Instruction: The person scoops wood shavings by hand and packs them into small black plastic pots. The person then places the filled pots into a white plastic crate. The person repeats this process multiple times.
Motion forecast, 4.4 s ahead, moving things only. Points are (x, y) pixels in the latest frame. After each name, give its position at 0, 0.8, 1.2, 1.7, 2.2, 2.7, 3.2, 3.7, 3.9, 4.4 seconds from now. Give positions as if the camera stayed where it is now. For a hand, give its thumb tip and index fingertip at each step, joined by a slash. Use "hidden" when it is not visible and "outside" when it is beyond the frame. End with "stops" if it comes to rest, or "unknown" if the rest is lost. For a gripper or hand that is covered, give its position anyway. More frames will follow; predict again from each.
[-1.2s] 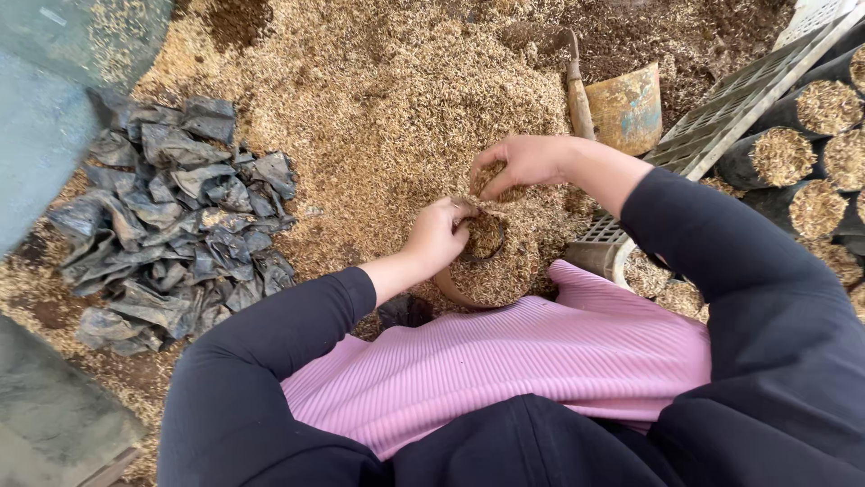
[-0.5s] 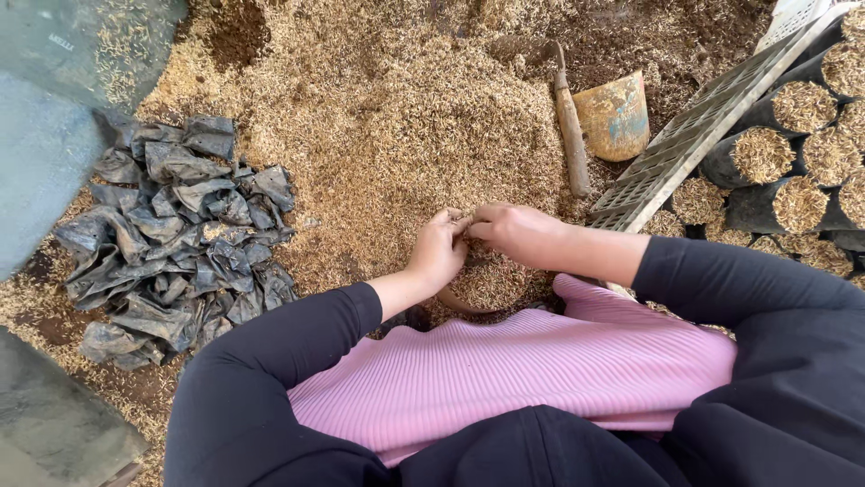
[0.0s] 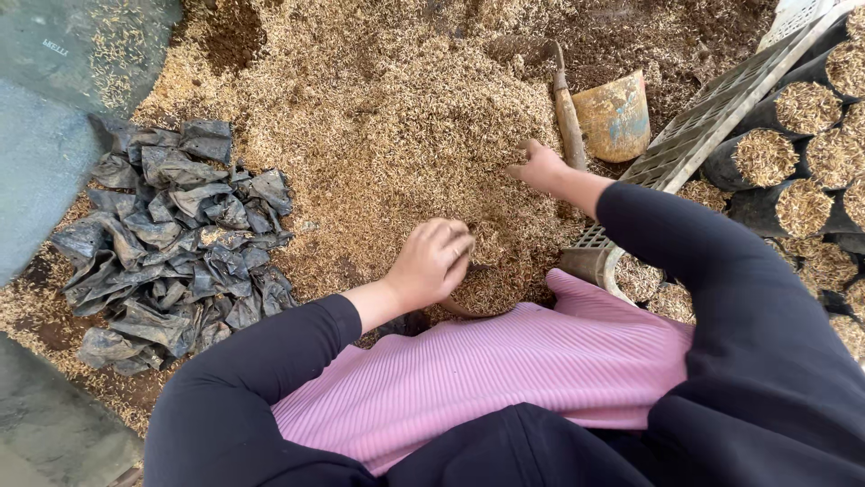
small black plastic bag pot: (480, 248) (475, 245) (469, 250) (484, 248) (475, 243) (477, 243) (469, 246) (462, 243) (464, 243) (473, 251)
left hand: (465, 258)/(470, 237) (454, 266)/(459, 260) (457, 280)/(458, 271) (472, 282)/(466, 274) (458, 233)/(454, 232) (460, 231)/(454, 234) (454, 235)/(452, 243) (453, 231)/(447, 233) (451, 234)/(444, 237) (459, 244)/(455, 246)
right hand: (501, 170)/(507, 146) (490, 244)/(463, 218) (498, 281)/(492, 273) (478, 215)/(468, 217) (469, 217)/(460, 203) (493, 242)/(469, 220) (484, 253)/(469, 241) (495, 252)/(470, 240) (486, 247)/(468, 236) (487, 247)/(475, 238)

